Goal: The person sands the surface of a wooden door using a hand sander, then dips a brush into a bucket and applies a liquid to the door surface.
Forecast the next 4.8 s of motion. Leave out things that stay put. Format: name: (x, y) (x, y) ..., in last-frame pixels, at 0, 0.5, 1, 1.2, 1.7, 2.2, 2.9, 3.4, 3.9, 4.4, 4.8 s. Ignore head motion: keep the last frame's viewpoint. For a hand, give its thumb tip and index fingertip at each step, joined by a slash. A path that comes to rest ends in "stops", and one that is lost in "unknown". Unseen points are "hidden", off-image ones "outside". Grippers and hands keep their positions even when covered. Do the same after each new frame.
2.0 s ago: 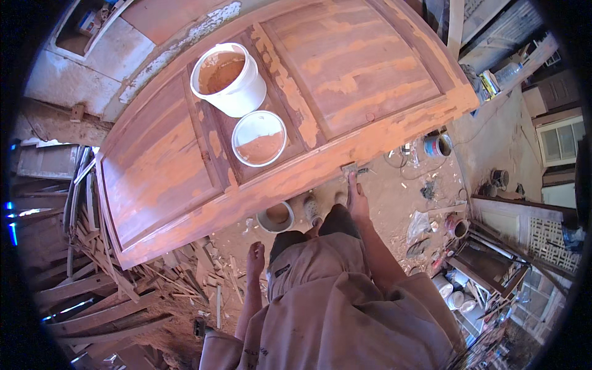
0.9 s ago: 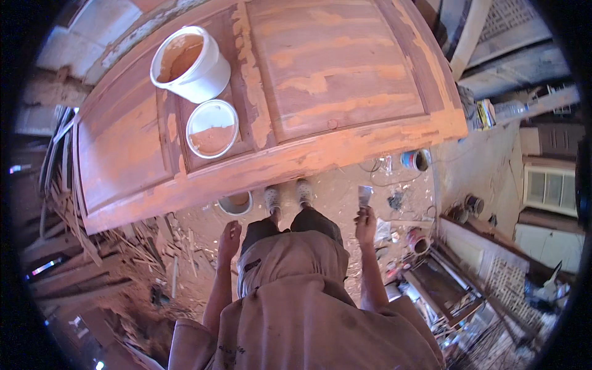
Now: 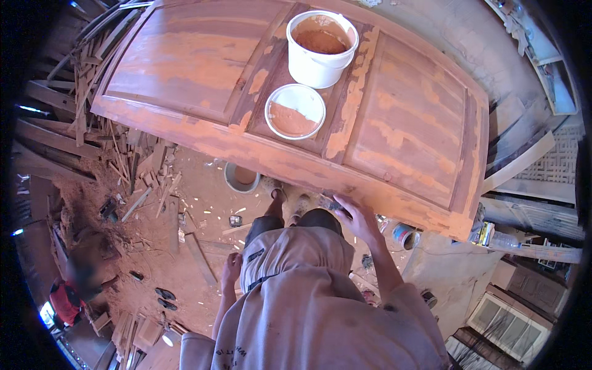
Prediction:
putty knife with dark handle: (339, 206) (357, 197) (339, 179) (345, 170) (333, 191) (330, 191) (345, 157) (343, 56) (351, 54) (364, 75) (396, 112)
left hand: (238, 254)/(236, 254) (225, 207)/(226, 206) (225, 214)/(225, 215) (218, 203)/(219, 205) (290, 174)/(297, 172) (312, 183)/(326, 178) (279, 143)/(284, 137) (215, 141)/(223, 135) (202, 156)/(210, 153) (239, 93)/(240, 87) (246, 94)/(249, 85)
right hand: (339, 212)/(339, 196) (358, 204)/(361, 190) (340, 186)/(344, 172) (345, 179)/(349, 165) (339, 199)/(342, 188) (332, 197)/(337, 191) (345, 163)/(348, 153) (352, 76)/(344, 53) (356, 72)/(355, 52) (362, 91)/(370, 74) (388, 126)/(398, 114)

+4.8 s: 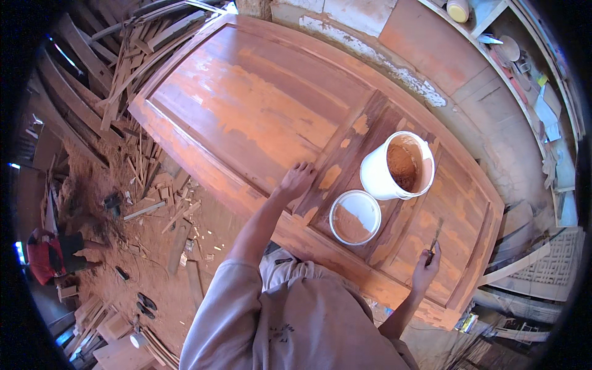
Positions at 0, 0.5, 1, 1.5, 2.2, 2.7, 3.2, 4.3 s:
putty knife with dark handle: (435, 240) (428, 224) (429, 229) (437, 213) (415, 185) (411, 162) (405, 173) (410, 161)
left hand: (309, 179)/(313, 171) (315, 178)/(313, 174) (261, 159)/(259, 153) (221, 174)/(206, 168) (220, 175)/(206, 167) (218, 174)/(204, 169) (220, 174)/(205, 168) (223, 172)/(210, 166)
right hand: (425, 251)/(435, 241) (421, 234)/(430, 223) (421, 240)/(430, 230) (431, 221)/(439, 207) (423, 199)/(422, 187) (414, 167)/(412, 166) (410, 181)/(409, 183) (413, 166)/(414, 168)

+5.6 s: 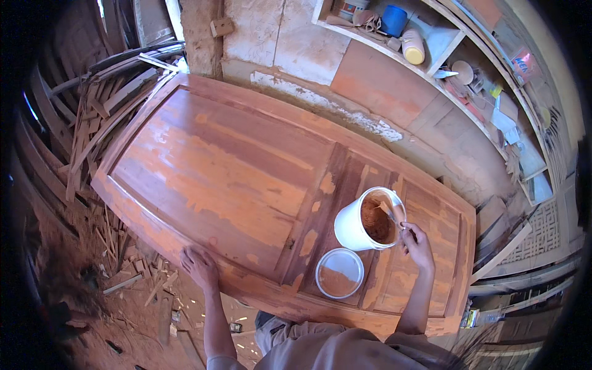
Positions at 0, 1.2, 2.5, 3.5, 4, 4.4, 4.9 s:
putty knife with dark handle: (397, 220) (396, 235) (287, 292) (260, 244) (293, 268) (307, 265) (281, 257)
left hand: (202, 253)/(188, 248) outside (195, 225)/(196, 222) (243, 236)/(246, 235) (214, 193)/(221, 191) (167, 169)/(167, 162) (170, 171)/(170, 165)
right hand: (403, 231)/(400, 227) (399, 235)/(393, 234) (298, 279)/(293, 276) (252, 257)/(271, 243) (292, 261)/(298, 260) (304, 260)/(307, 258) (283, 261)/(296, 243)

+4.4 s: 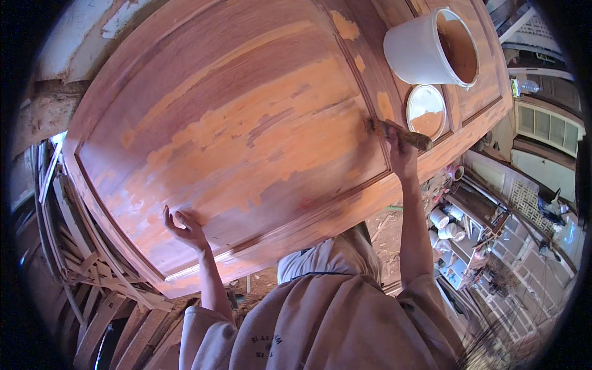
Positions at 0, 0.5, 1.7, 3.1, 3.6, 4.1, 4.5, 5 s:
putty knife with dark handle: (398, 133) (370, 147) (344, 150) (388, 142) (392, 143) (409, 132) (399, 126) (394, 126)
right hand: (392, 131)/(388, 123) (372, 147)/(372, 121) (351, 146)/(363, 126) (385, 141)/(382, 132) (382, 141)/(380, 133) (404, 128)/(391, 129) (386, 125)/(382, 119) (384, 123)/(382, 117)

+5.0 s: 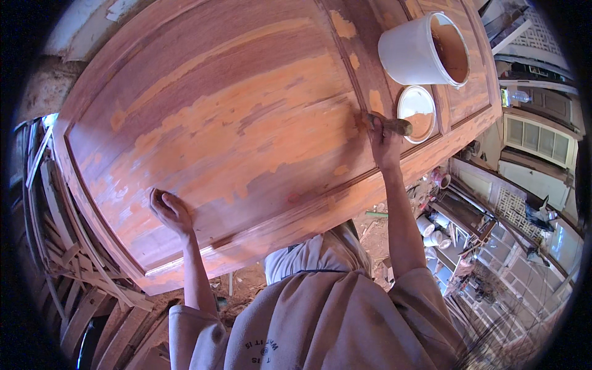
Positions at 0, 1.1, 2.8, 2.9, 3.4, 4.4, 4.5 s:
putty knife with dark handle: (386, 123) (390, 121) (406, 175) (407, 175) (405, 150) (339, 142) (338, 142)
left hand: (165, 195)/(156, 189) (165, 195)/(157, 189) (251, 221)/(247, 212) (231, 225)/(225, 217) (220, 231)/(200, 226) stops
right hand: (376, 120)/(374, 115) (378, 119)/(369, 115) (400, 174)/(393, 169) (401, 171)/(392, 165) (388, 146)/(384, 137) (348, 141)/(361, 118) (348, 142)/(360, 120)

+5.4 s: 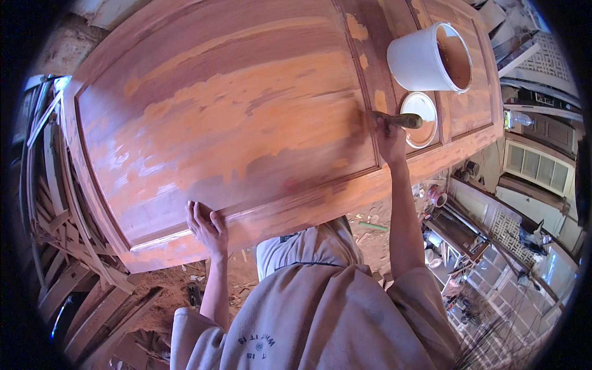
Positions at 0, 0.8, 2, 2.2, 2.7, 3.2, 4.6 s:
putty knife with dark handle: (395, 119) (385, 120) (412, 127) (399, 136) (384, 132) (396, 132) (362, 215)
left hand: (212, 212)/(195, 203) (213, 212)/(196, 203) (211, 212)/(195, 203) (212, 213)/(195, 203) (212, 212)/(195, 203) (212, 212)/(195, 203) (341, 237)/(349, 232)
right hand: (379, 120)/(380, 120) (373, 120)/(376, 118) (395, 124)/(389, 121) (384, 132)/(382, 127) (376, 130)/(376, 124) (379, 130)/(375, 128) (354, 200)/(361, 185)

